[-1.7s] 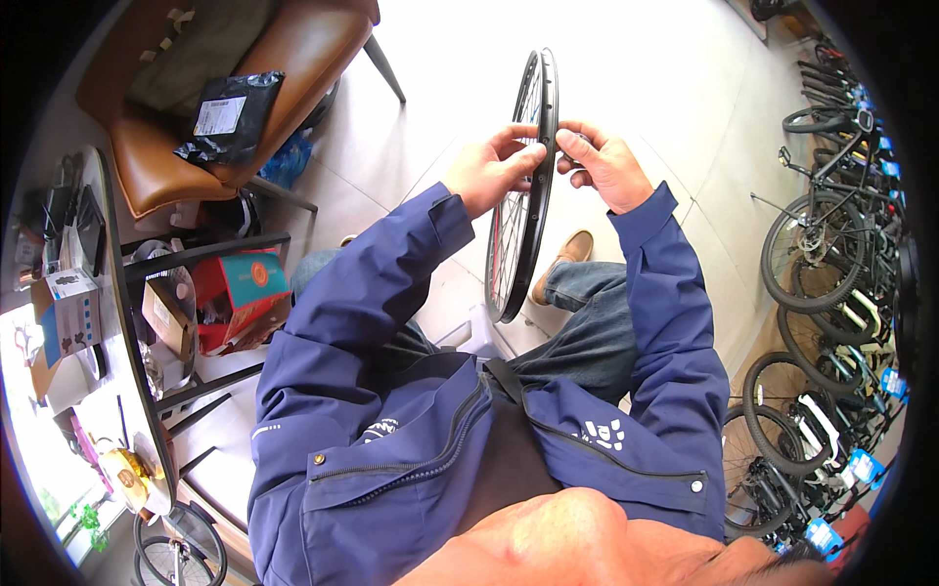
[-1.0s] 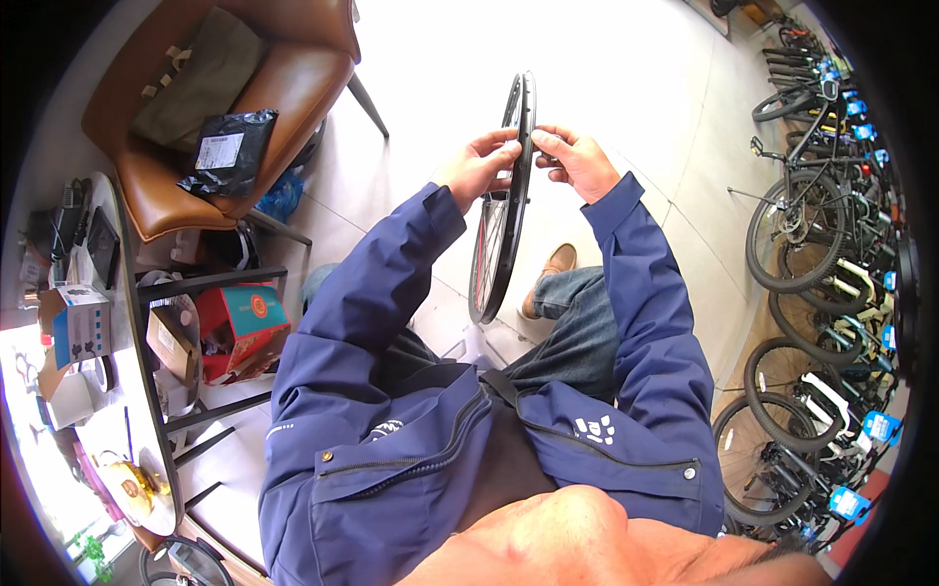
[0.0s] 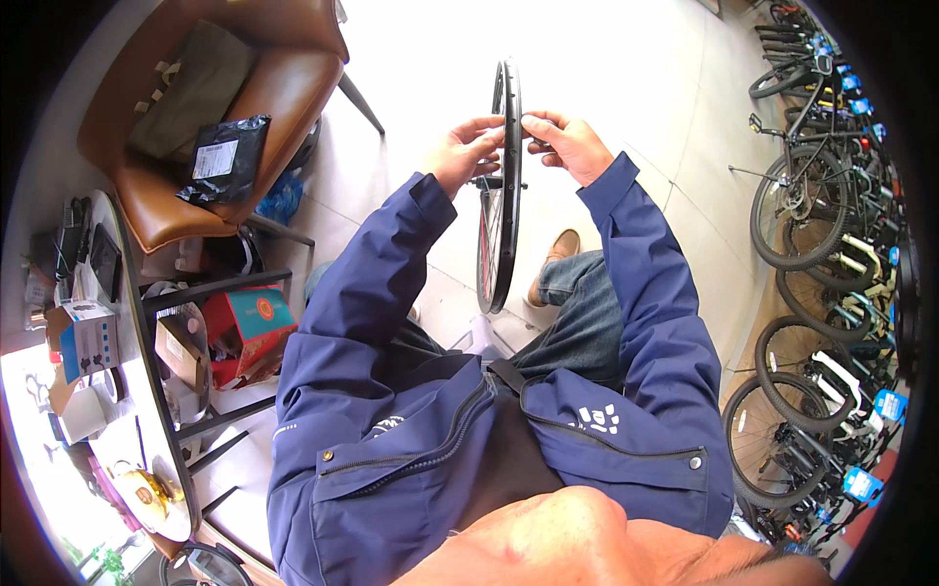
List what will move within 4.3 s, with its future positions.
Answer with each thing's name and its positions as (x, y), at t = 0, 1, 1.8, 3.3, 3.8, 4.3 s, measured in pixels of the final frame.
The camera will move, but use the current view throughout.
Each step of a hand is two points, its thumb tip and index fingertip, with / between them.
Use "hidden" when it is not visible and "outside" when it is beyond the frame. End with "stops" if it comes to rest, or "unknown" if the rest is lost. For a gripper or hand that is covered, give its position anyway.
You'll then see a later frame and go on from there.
round silver spoke wrench: (538, 144) (539, 150) (540, 152) (536, 174) stops
left hand: (502, 132)/(506, 122) (498, 132)/(499, 122) (498, 134)/(497, 127) (498, 132)/(497, 125) (497, 138)/(498, 133) (490, 154)/(490, 146)
right hand: (527, 119)/(521, 118) (525, 124)/(517, 125) (527, 125)/(519, 127) (509, 188)/(512, 183) (508, 182)/(505, 176) (506, 191)/(497, 171)

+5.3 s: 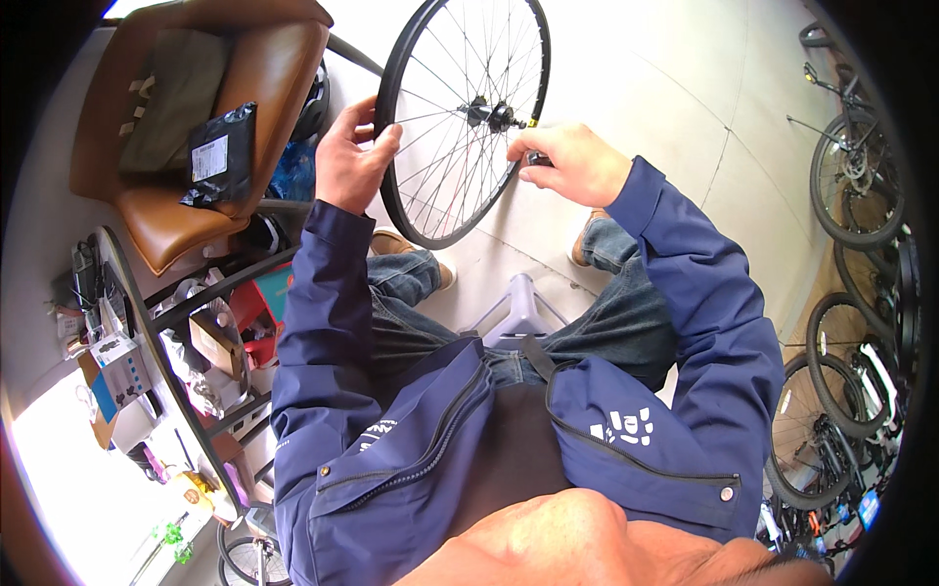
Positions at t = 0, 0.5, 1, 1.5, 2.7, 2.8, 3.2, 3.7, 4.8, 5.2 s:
black spoked bicycle wheel: (469, 114) (469, 115) (489, 118) (519, 120) (504, 95) (497, 87) (501, 107) (477, 125) (461, 138) (461, 137)
round silver spoke wrench: (538, 158) (560, 136) (574, 104) (585, 87) (559, 105) (554, 111) (533, 135) (489, 185) (489, 135) (489, 131)
left hand: (399, 128)/(382, 98) (416, 131)/(399, 104) (505, 127)/(482, 92) (533, 116)/(521, 95) (534, 126)/(528, 100) (526, 141)/(523, 118) (520, 200)/(519, 173) (458, 102)/(439, 79) (408, 142)/(411, 126) (409, 139)/(411, 123)
right hand: (528, 172)/(516, 155) (545, 145)/(542, 128) (549, 107)/(544, 98) (554, 72)/(549, 75) (541, 71)/(528, 84) (534, 76)/(521, 90) (501, 141)/(501, 135) (466, 205)/(478, 183) (482, 159)/(483, 116) (487, 158)/(491, 111)

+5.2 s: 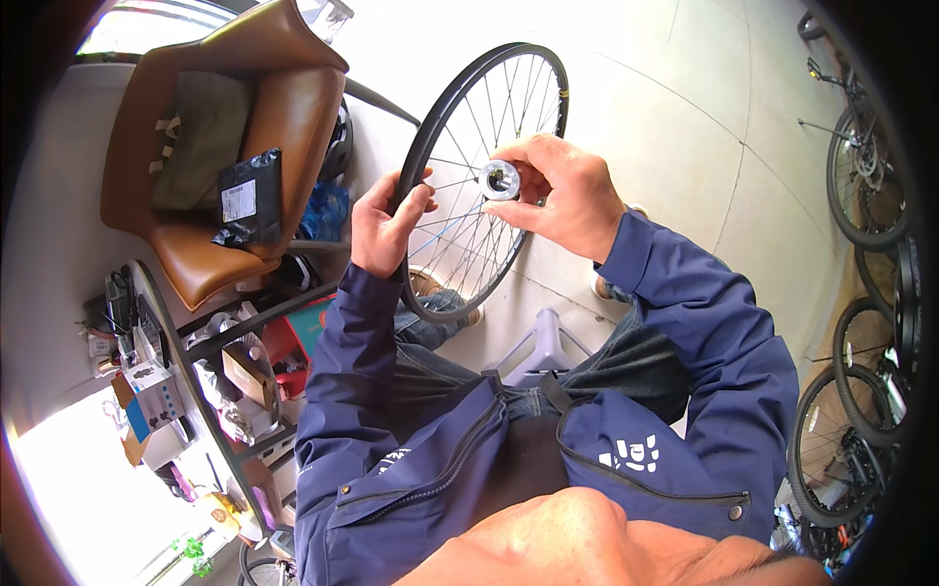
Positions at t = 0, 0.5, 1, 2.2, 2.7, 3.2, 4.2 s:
black spoked bicycle wheel: (475, 185) (474, 185) hidden (481, 195) (475, 199) stops
round silver spoke wrench: (499, 180) (500, 179) (502, 178) (462, 153) (451, 156) (450, 157) (460, 159)
right hand: (499, 206)/(500, 160) (501, 204)/(498, 155) (501, 208)/(498, 155) (455, 176)/(454, 141) (446, 176)/(445, 139) (445, 179)/(441, 152) (452, 181)/(453, 151)

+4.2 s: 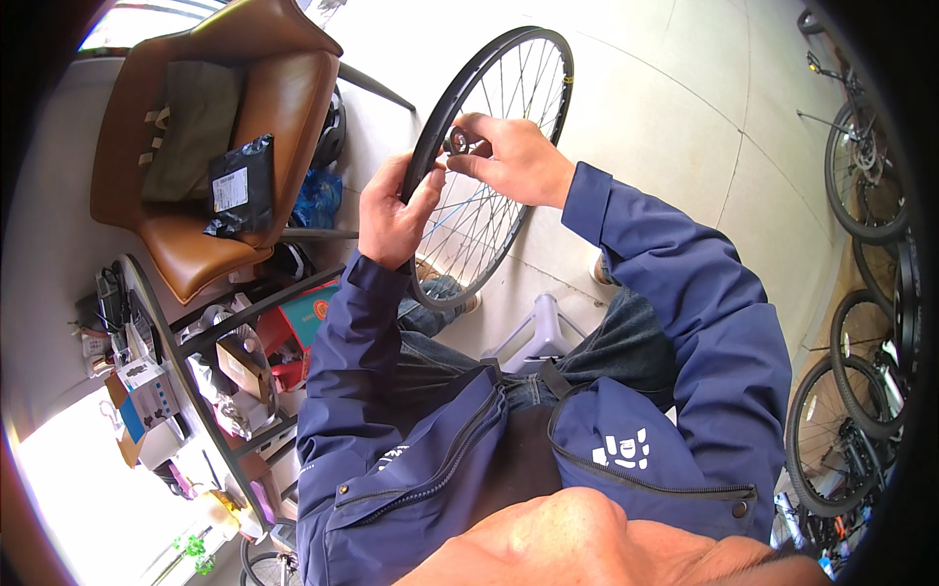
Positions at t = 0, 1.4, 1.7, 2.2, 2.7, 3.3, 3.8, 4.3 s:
left hand: (439, 175)/(435, 156) (437, 174)/(435, 157) (439, 172)/(438, 155) (439, 170)/(436, 150) (441, 172)/(434, 148) (444, 174)/(436, 149) (443, 176)/(436, 154) (453, 153)/(437, 138)

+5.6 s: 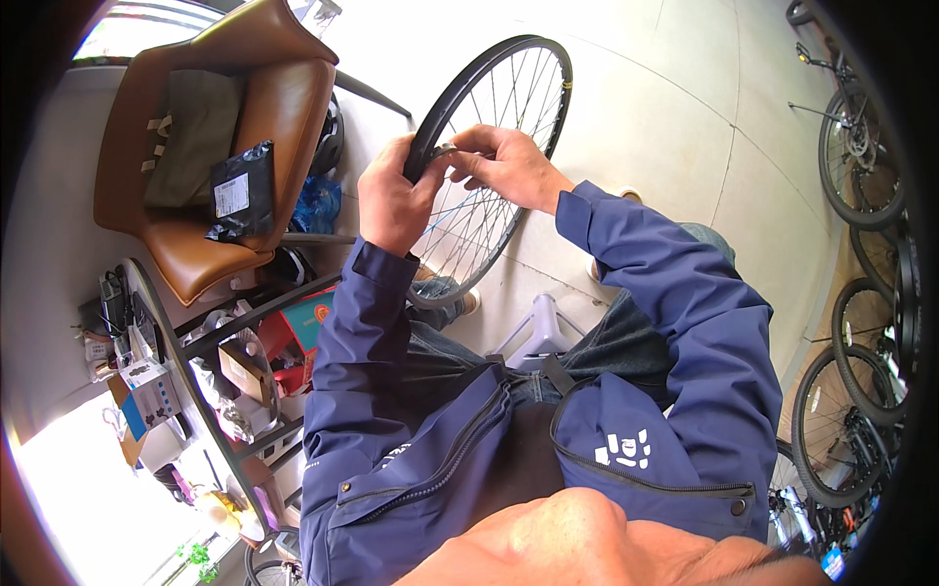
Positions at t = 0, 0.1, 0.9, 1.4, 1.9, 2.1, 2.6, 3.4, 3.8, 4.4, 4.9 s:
round silver spoke wrench: (445, 151) (444, 152) (448, 154) (449, 158) (459, 154) (452, 150) (456, 152) (458, 157) (465, 153) hidden hidden
left hand: (445, 158)/(430, 143) (442, 160)/(429, 145) (441, 162)/(428, 144) (444, 161)/(428, 146) (453, 156)/(436, 143) (450, 155)/(431, 138) (451, 157)/(430, 133) (457, 164)/(435, 133) (459, 161)/(441, 133) (466, 153)/(443, 132) (472, 149)/(446, 144)
right hand: (450, 157)/(447, 153) (452, 161)/(449, 153) (453, 161)/(446, 153) (456, 155)/(438, 155) (445, 172)/(462, 135) (438, 170)/(455, 135) (442, 170)/(458, 139) (457, 168)/(443, 146) (464, 162)/(459, 143) (474, 158)/(471, 138) (473, 156)/(475, 136)

